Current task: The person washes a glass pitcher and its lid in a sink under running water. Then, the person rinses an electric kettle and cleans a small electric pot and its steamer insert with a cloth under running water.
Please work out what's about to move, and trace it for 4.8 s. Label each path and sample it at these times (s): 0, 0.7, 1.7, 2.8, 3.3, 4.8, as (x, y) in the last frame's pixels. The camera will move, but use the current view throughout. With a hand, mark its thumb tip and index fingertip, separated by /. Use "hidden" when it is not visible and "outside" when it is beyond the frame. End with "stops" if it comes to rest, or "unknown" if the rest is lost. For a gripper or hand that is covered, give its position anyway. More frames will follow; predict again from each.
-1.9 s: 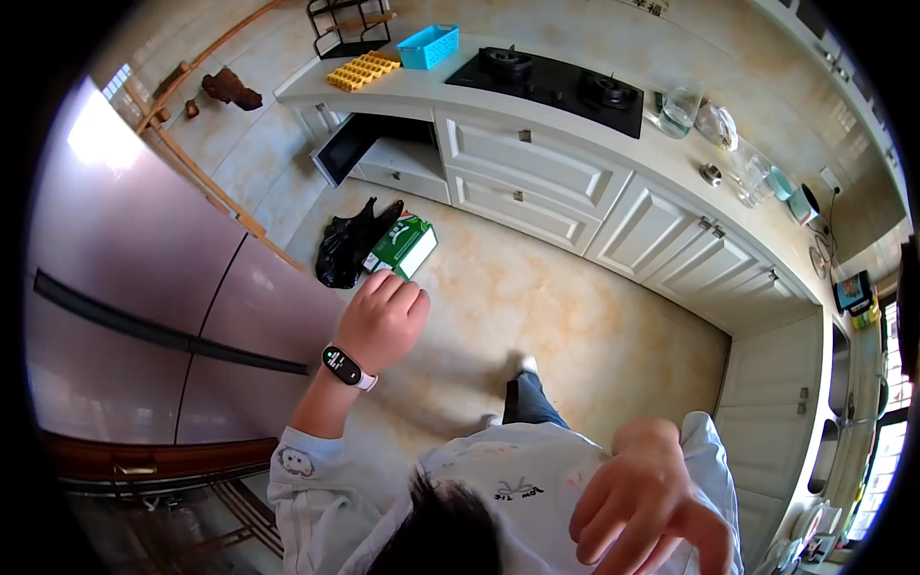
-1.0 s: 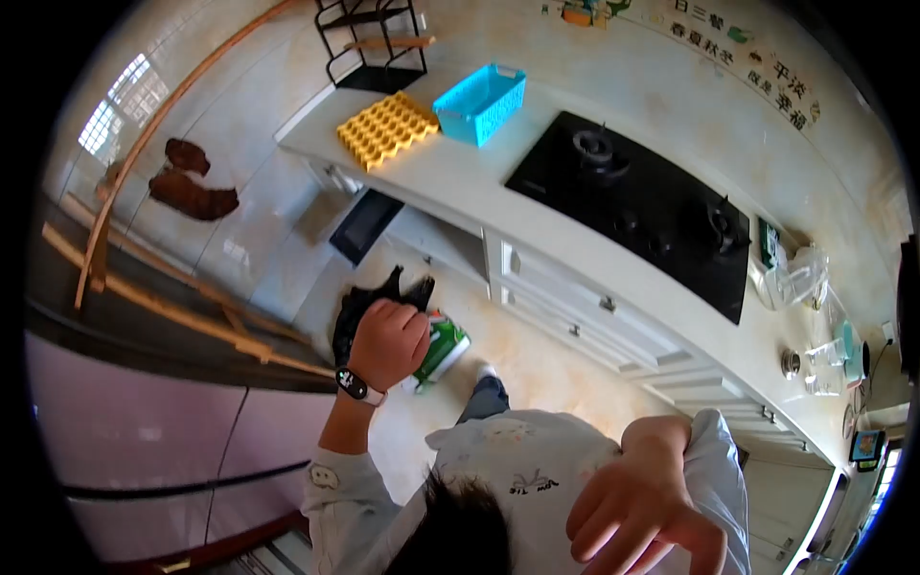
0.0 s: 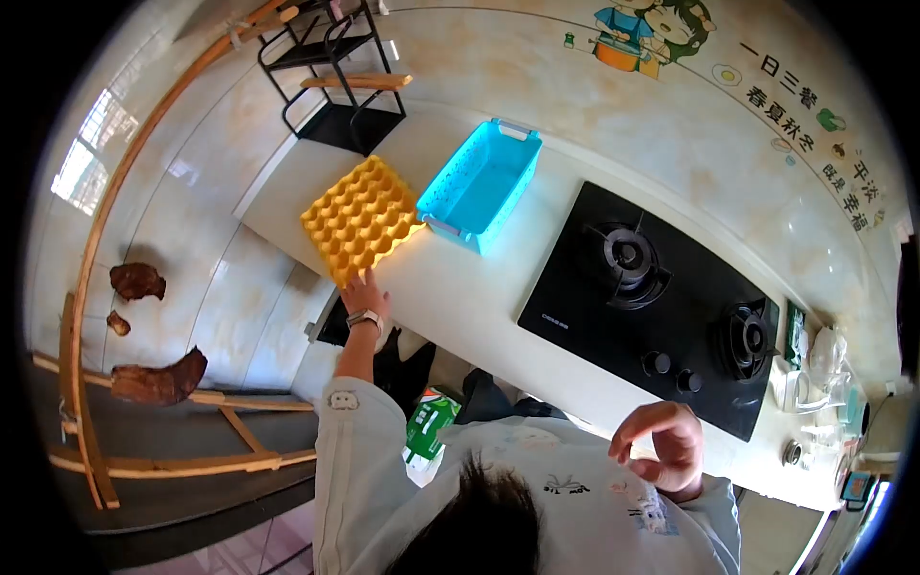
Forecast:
yellow egg tray: (362, 218) (309, 198) (309, 198) hidden hidden hidden
blue plastic basket: (480, 184) (480, 184) (458, 122) (782, 446) hidden hidden
glass pitcher: (808, 388) (808, 388) (808, 388) (808, 388) (810, 398) (820, 542)
left hand: (387, 294)/(368, 269) (364, 207)/(351, 201) (463, 131)/(454, 138) (787, 446)/(789, 431) (835, 405)/(820, 408) unknown
right hand: (631, 465)/(627, 436) (526, 335)/(524, 310) (620, 387)/(612, 384) outside outside (824, 558)/(827, 545)

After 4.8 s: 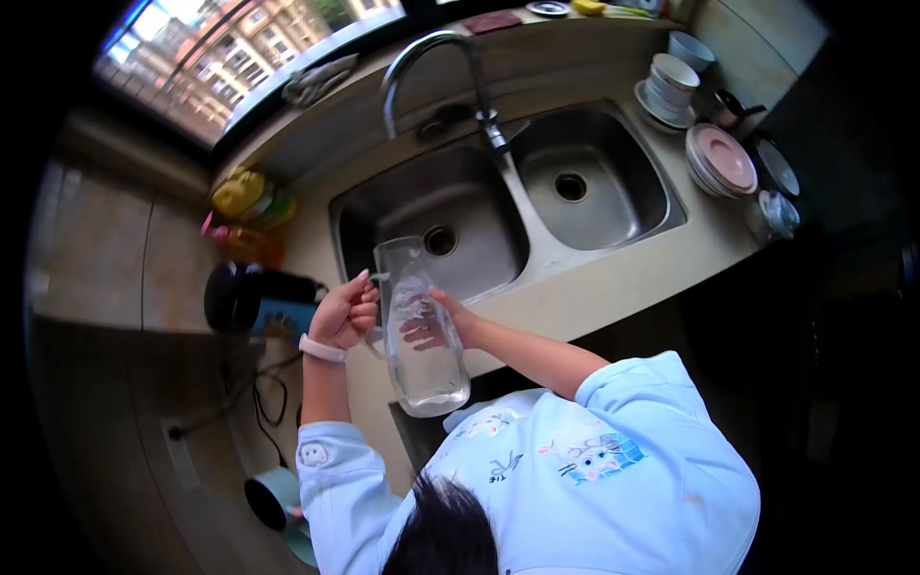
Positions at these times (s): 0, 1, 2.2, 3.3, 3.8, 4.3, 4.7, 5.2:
glass pitcher: (420, 328) (412, 271) (427, 218) (425, 216) (443, 198) (407, 233) (402, 236) (411, 251)
left hand: (362, 271)/(361, 292) (374, 249)/(369, 250) (396, 203)/(393, 204) (368, 230)/(369, 233) (388, 213)/(402, 209) (363, 271)/(380, 263) (383, 252)/(373, 256) (353, 208)/(354, 229)
right hand: (432, 287)/(405, 310) (483, 158)/(497, 146) (512, 160)/(511, 133) (443, 156)/(445, 154) (484, 153)/(477, 142) (409, 174)/(413, 167) (383, 192)/(400, 176) (401, 184)/(404, 189)

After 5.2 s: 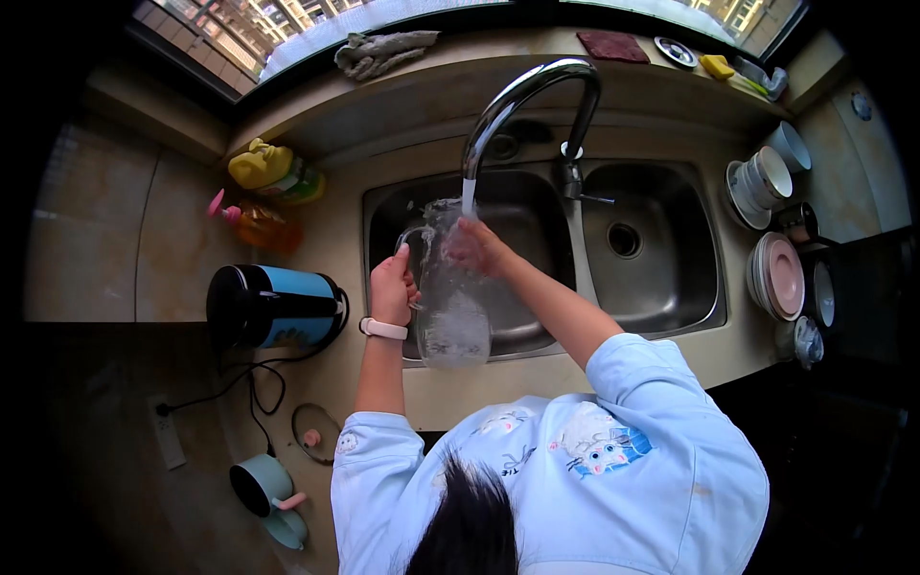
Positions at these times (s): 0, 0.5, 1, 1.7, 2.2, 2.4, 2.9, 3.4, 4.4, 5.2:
glass pitcher: (450, 283) (483, 313) (492, 322) (466, 246) (482, 244) (478, 264) (449, 249) (462, 267) (493, 306) (446, 470)
left hand: (403, 246)/(400, 273) (423, 288)/(418, 288) (437, 328)/(429, 331) (436, 312)/(429, 318) (438, 306)/(439, 306) (419, 302)/(433, 305) (397, 278)/(421, 296) (437, 288)/(446, 315) (432, 344)/(427, 358) (394, 536)/(424, 540)
right hand: (462, 219)/(460, 217) (482, 263)/(479, 280) (510, 272)/(512, 286) (582, 217)/(606, 211) (509, 203)/(501, 208) (533, 219)/(521, 235) (526, 228)/(508, 237) (473, 216)/(459, 238) (597, 169)/(615, 166) (427, 443)/(414, 451)

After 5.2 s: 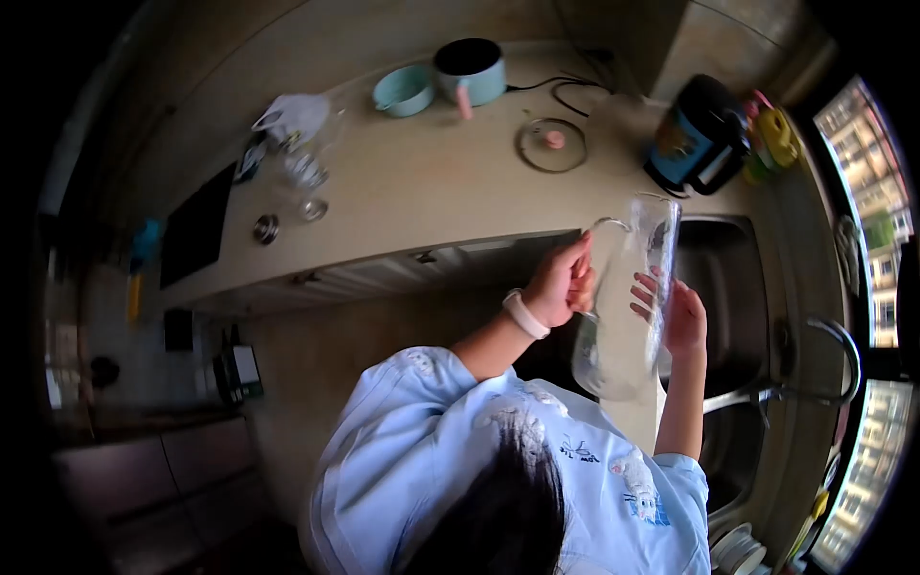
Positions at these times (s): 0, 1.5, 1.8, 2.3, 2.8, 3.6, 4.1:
glass pitcher: (630, 298) (209, 254) (208, 253) (208, 253) hidden hidden hidden
round metal pitcher lid: (266, 229) (266, 229) (266, 229) (269, 232) (706, 300) (780, 319) (768, 323)
left hand: (584, 236)/(574, 272) (184, 288)/(196, 285) (255, 241)/(238, 251) (270, 223)/(262, 225) (720, 281)/(712, 306) (789, 302)/(780, 337) (773, 309)/(769, 339)
right hand: (690, 287)/(656, 268) (471, 236)/(465, 236) (497, 265)/(489, 263) (648, 408)/(645, 407) (741, 431)/(753, 433) (755, 419)/(766, 416) (771, 321)/(780, 335)

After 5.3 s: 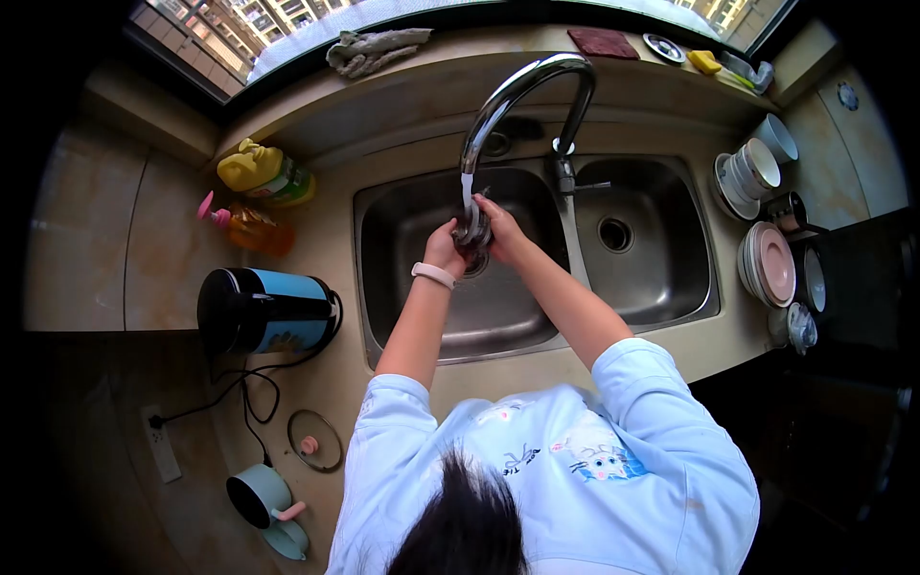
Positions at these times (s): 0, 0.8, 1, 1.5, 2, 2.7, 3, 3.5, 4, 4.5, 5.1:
round metal pitcher lid: (471, 230) (463, 218) (473, 222) (458, 244) (463, 293) (437, 317) (357, 486) outside outside outside outside
left hand: (452, 217)/(468, 215) (445, 203)/(477, 202) (447, 208)/(479, 214) (443, 218)/(453, 236) (482, 282)/(460, 273) (428, 292)/(433, 301) (325, 494)/(350, 462) outside outside outside outside
right hand: (479, 195)/(471, 201) (487, 201)/(499, 199) (476, 205)/(477, 196) (585, 200)/(611, 209) (585, 173)/(598, 164) (563, 299)/(562, 271) (534, 311)/(534, 283) (477, 312)/(490, 297) (393, 350)/(399, 344) (395, 342)/(405, 332) (383, 349)/(391, 338)

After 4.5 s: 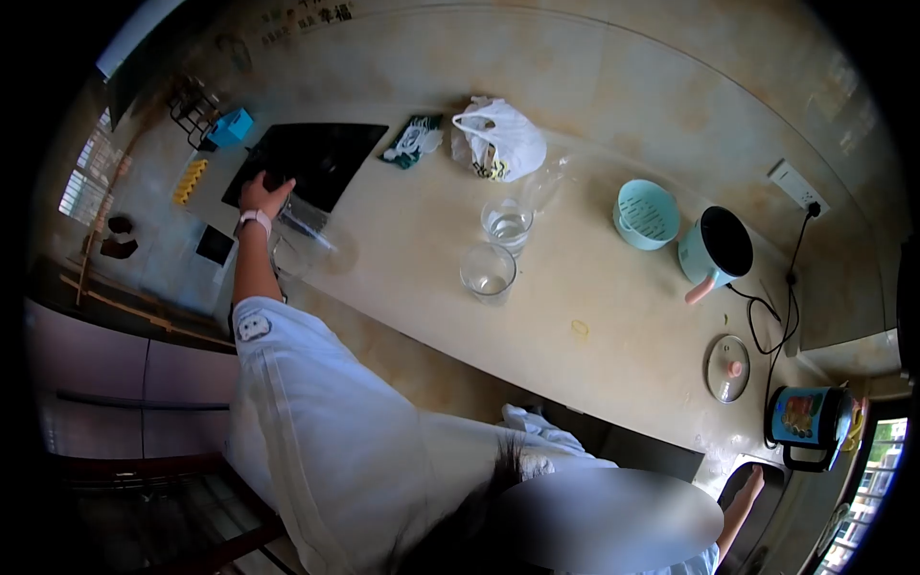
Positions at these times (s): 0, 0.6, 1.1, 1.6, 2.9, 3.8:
glass pitcher: (310, 234) (310, 234) (310, 234) (310, 234) (299, 228) outside
round metal pitcher lid: (272, 184) (271, 186) (310, 189) (581, 377) (458, 508) outside
left hand: (290, 181)/(264, 169) (288, 188)/(263, 173) (331, 196)/(289, 162) (532, 385)/(549, 334) (268, 299)/(241, 287) outside
right hand: (740, 483)/(736, 487) (744, 476)/(741, 479) (757, 439)/(767, 436) (604, 380)/(579, 340) (470, 518)/(477, 498) outside

